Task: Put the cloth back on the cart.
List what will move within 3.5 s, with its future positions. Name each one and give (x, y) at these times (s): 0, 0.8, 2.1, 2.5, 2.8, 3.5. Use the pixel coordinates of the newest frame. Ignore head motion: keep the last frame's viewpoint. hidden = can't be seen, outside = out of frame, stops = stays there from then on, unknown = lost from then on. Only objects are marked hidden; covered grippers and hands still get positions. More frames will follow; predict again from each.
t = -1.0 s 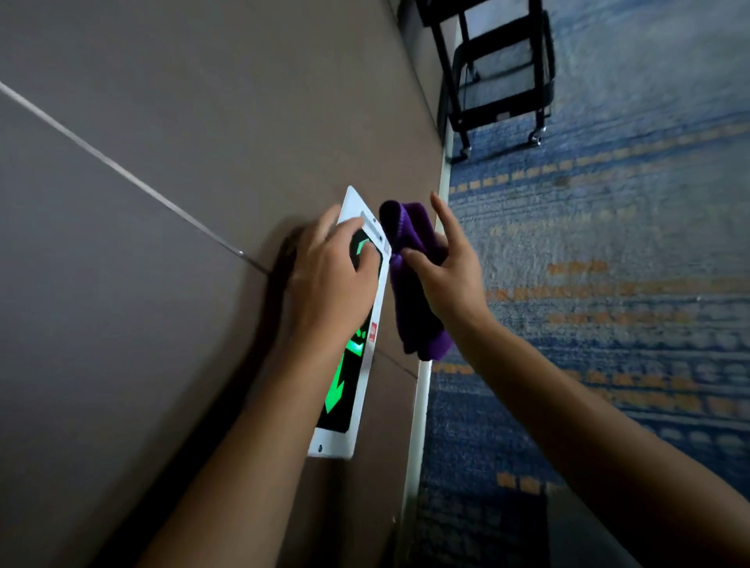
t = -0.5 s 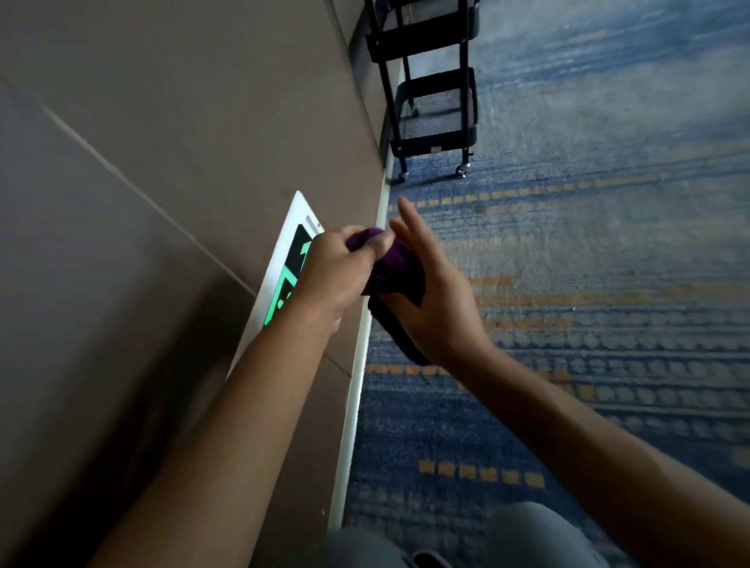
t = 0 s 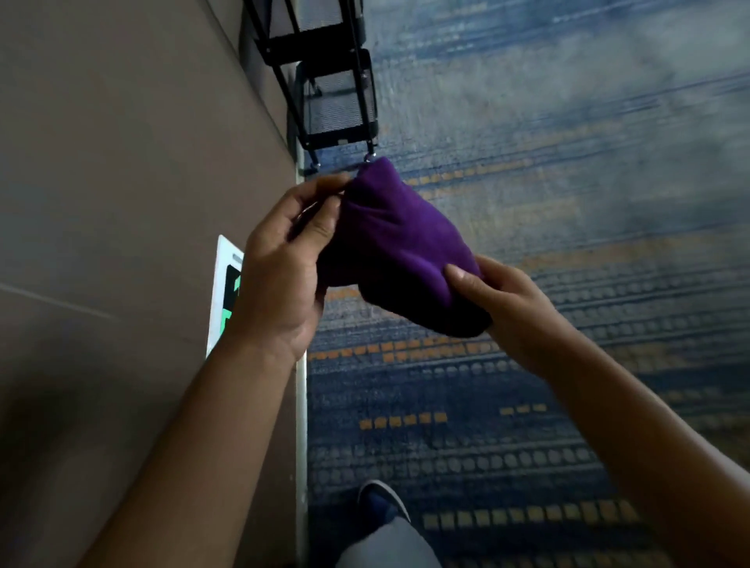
purple cloth: (401, 249) hidden outside outside outside outside

